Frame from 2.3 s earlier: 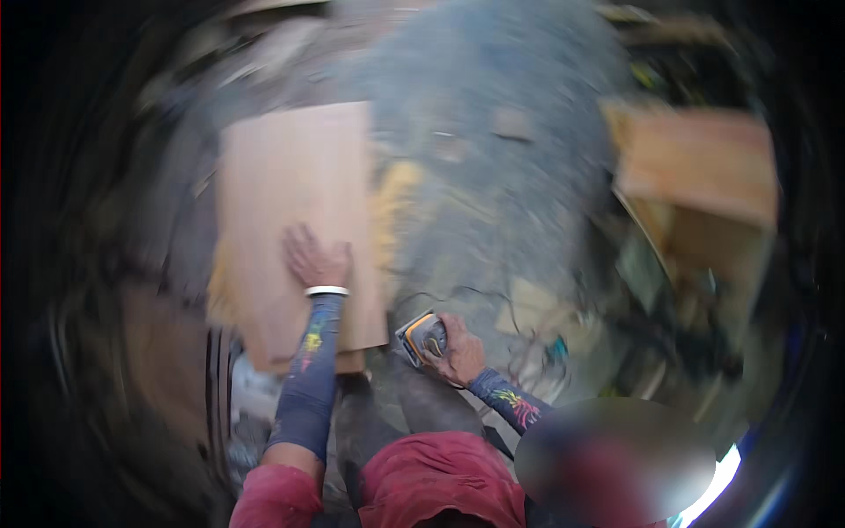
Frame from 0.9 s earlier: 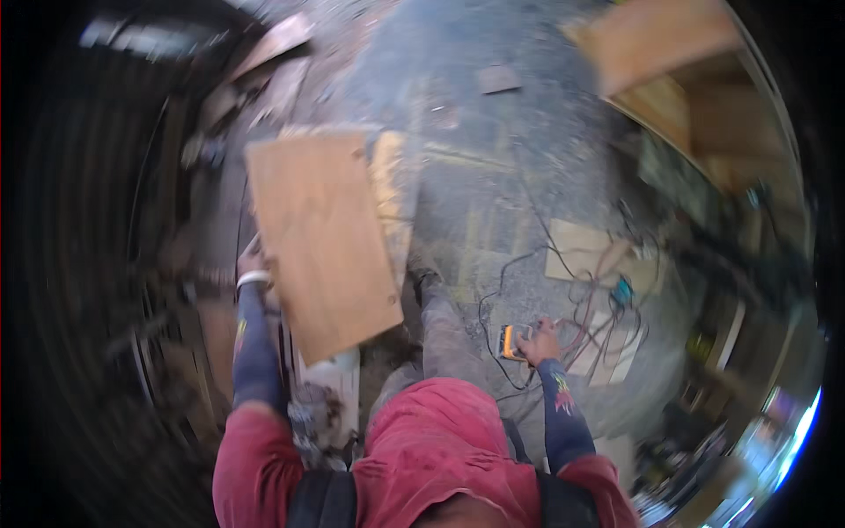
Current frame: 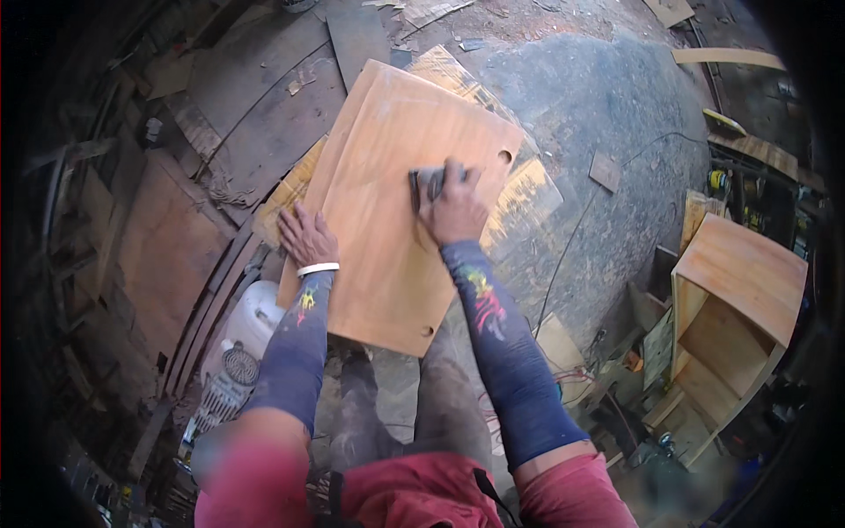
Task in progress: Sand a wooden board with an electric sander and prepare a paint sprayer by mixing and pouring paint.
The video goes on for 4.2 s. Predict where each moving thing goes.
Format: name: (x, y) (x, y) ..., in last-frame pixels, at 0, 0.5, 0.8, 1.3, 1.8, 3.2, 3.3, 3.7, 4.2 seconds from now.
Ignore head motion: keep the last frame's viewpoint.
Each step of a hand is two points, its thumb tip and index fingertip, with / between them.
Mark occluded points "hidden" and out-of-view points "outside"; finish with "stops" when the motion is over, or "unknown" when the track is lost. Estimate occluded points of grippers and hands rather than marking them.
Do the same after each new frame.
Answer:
orange and grey electric sander: (430, 189) (421, 254) (466, 127) (477, 117) (421, 309) (480, 448) (491, 443) (539, 425) (498, 370)
low work stand with worn yellow top: (495, 198) (495, 198) (495, 198) (495, 198) (495, 198) (414, 161) (452, 210) (597, 325) (597, 325)
left hand: (318, 214)/(293, 203) (329, 214)/(303, 202) (326, 216)/(301, 202) (322, 213)/(299, 201) (325, 224)/(313, 203) (363, 245)/(357, 239) (404, 285)/(397, 281) (537, 368)/(550, 353) (429, 276)/(408, 252)
right hand: (435, 187)/(454, 161) (420, 262)/(432, 232) (471, 128)/(493, 108) (479, 121)/(492, 100) (447, 332)/(462, 299) (481, 452)/(496, 450) (491, 449)/(504, 446) (535, 429)/(554, 426) (490, 375)/(512, 364)

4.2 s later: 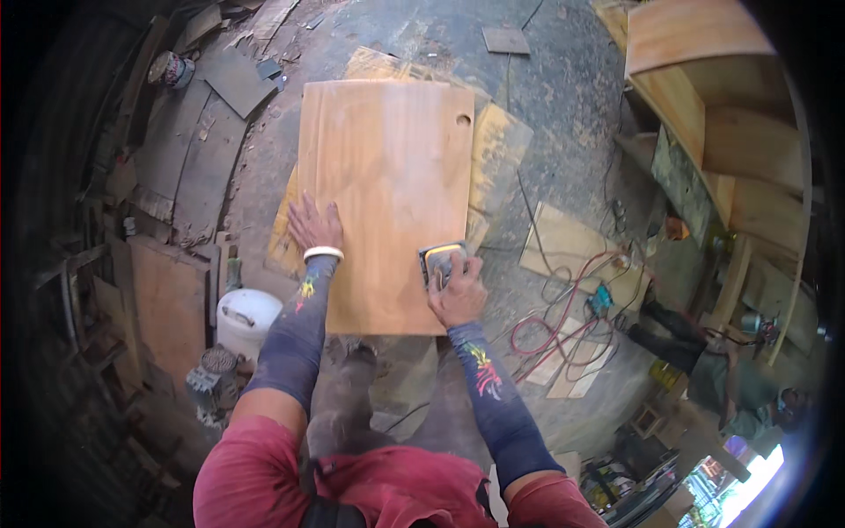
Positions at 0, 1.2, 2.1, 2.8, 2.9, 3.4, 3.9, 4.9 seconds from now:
orange and grey electric sander: (444, 265) (442, 82) (475, 83) (456, 233) (452, 281) (435, 151) (435, 186) (389, 262)
right hand: (437, 276)/(457, 251) (441, 87)/(444, 68) (476, 82)/(494, 66) (451, 247)/(464, 227) (445, 293)/(456, 274) (432, 149)/(450, 128) (433, 183)/(448, 161) (388, 276)/(391, 249)

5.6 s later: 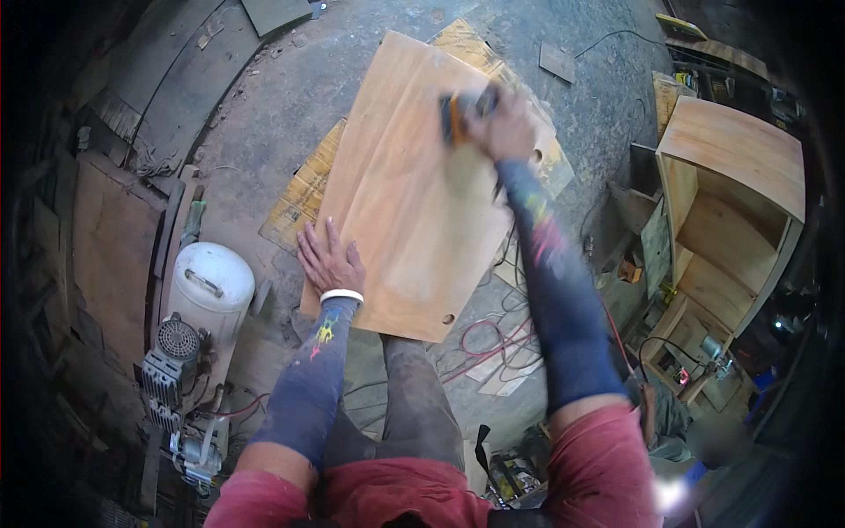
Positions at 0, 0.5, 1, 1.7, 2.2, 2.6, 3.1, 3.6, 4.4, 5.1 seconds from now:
orange and grey electric sander: (465, 115) (465, 42) (373, 122) (414, 48) (428, 53) (416, 86) (401, 179) (400, 171) (353, 184) (436, 179)
left hand: (350, 242)/(327, 219) (359, 244)/(334, 219) (354, 244)/(328, 220) (359, 245)/(332, 219) (358, 245)/(331, 220) (339, 238)/(318, 217) (336, 238)/(321, 217) (321, 235)/(307, 216) (325, 234)/(310, 214) (329, 240)/(314, 220)
right hand: (463, 110)/(492, 87) (462, 38)/(488, 22) (372, 121)/(378, 86) (409, 51)/(420, 20) (424, 52)/(445, 31) (409, 96)/(415, 80) (387, 199)/(394, 171) (371, 182)/(377, 156) (321, 191)/(320, 174) (417, 186)/(425, 163)

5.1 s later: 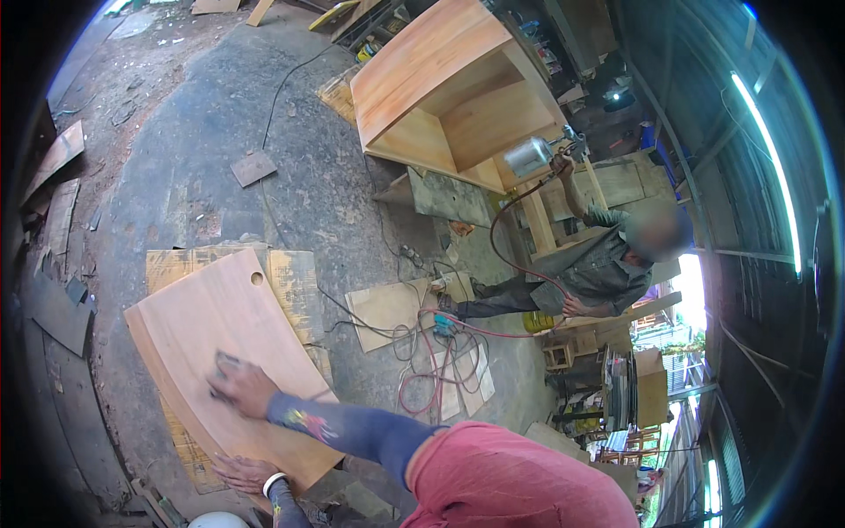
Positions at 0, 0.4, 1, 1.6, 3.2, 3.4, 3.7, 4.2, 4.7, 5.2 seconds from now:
orange and grey electric sander: (227, 375) (186, 321) (473, 448) (510, 430) (479, 363) (454, 363) (443, 378) (542, 344) hidden hidden
metal spray gun with red hose: (568, 145) (568, 145) (568, 145) (568, 145) (581, 166) (557, 118) (506, 133) (475, 218) (616, 208) (594, 189)
silver metal paint cup: (528, 157) (528, 157) (528, 157) (528, 157) (547, 185) (518, 146) (459, 169) (481, 231) (612, 205) (580, 181)
left hand: (233, 457)/(213, 454) (228, 455)/(208, 452) outside/(208, 519) (347, 417)/(337, 413) (589, 188)/(597, 189) (579, 182)/(577, 175) (527, 214)/(518, 204) (526, 228)/(526, 233) (590, 192)/(598, 183) (577, 170)/(582, 177)
right hand: (223, 391)/(212, 373) (175, 348)/(161, 327) (464, 452)/(463, 431) (511, 422)/(522, 408) (472, 367)/(473, 375) (447, 370)/(447, 376) (438, 376)/(434, 378) (532, 313)/(535, 310) (607, 210)/(605, 206) (615, 199)/(621, 182)

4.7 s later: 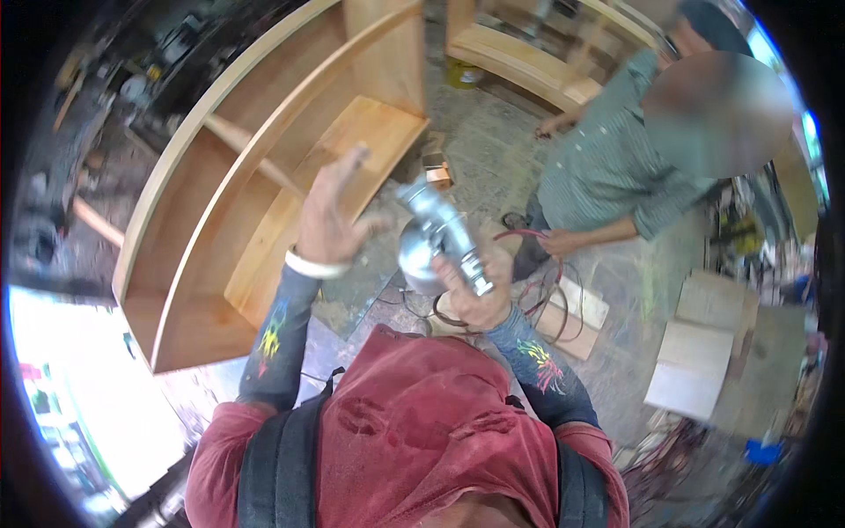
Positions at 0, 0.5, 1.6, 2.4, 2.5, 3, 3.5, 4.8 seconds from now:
metal spray gun with red hose: (449, 235) (382, 227) (476, 222) (522, 276) (526, 282) (524, 258) (481, 263) (524, 198)
silver metal paint cup: (425, 256) (350, 239) (403, 235) (428, 255) (417, 257) (414, 248) (427, 249) (436, 253)
left hand: (387, 226)/(380, 178) (323, 236)/(350, 209) (355, 231)/(390, 213) (395, 220)/(433, 210) (382, 232)/(423, 219) (354, 231)/(393, 214) (385, 221)/(430, 211) (389, 227)/(424, 223)
right hand: (427, 278)/(429, 240) (390, 291)/(356, 209) (421, 264)/(431, 224) (436, 267)/(398, 201) (425, 271)/(391, 204) (398, 269)/(397, 190) (402, 275)/(380, 187) (512, 193)/(461, 156)

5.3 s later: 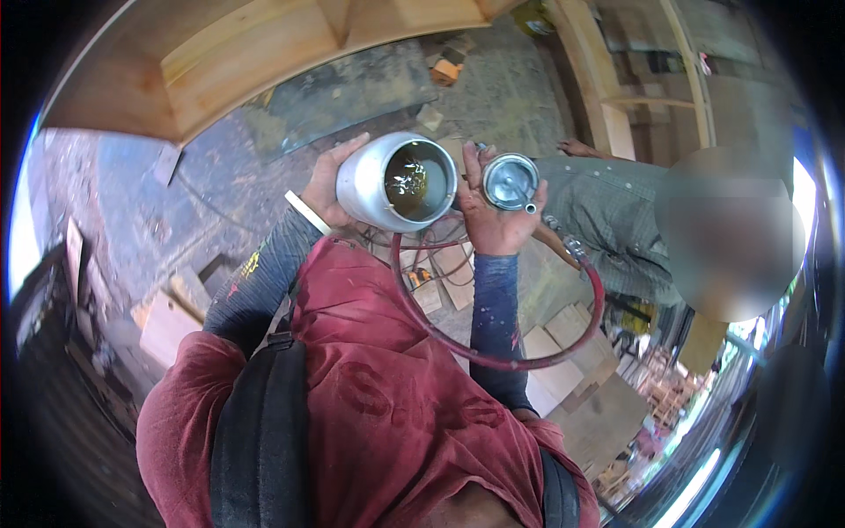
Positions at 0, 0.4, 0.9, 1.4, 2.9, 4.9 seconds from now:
metal spray gun with red hose: (526, 195) (356, 197) (305, 142) (311, 109) hidden hidden
silver metal paint cup: (397, 182) (251, 272) (166, 292) (103, 280) hidden hidden
left hand: (360, 135)/(394, 146) (225, 254)/(261, 224) (142, 278)/(169, 258) (96, 251)/(118, 232) unknown
right hand: (548, 184)/(507, 152) (352, 175)/(336, 187) (312, 160)/(324, 154) (313, 129)/(337, 118) (143, 69)/(148, 74) unknown

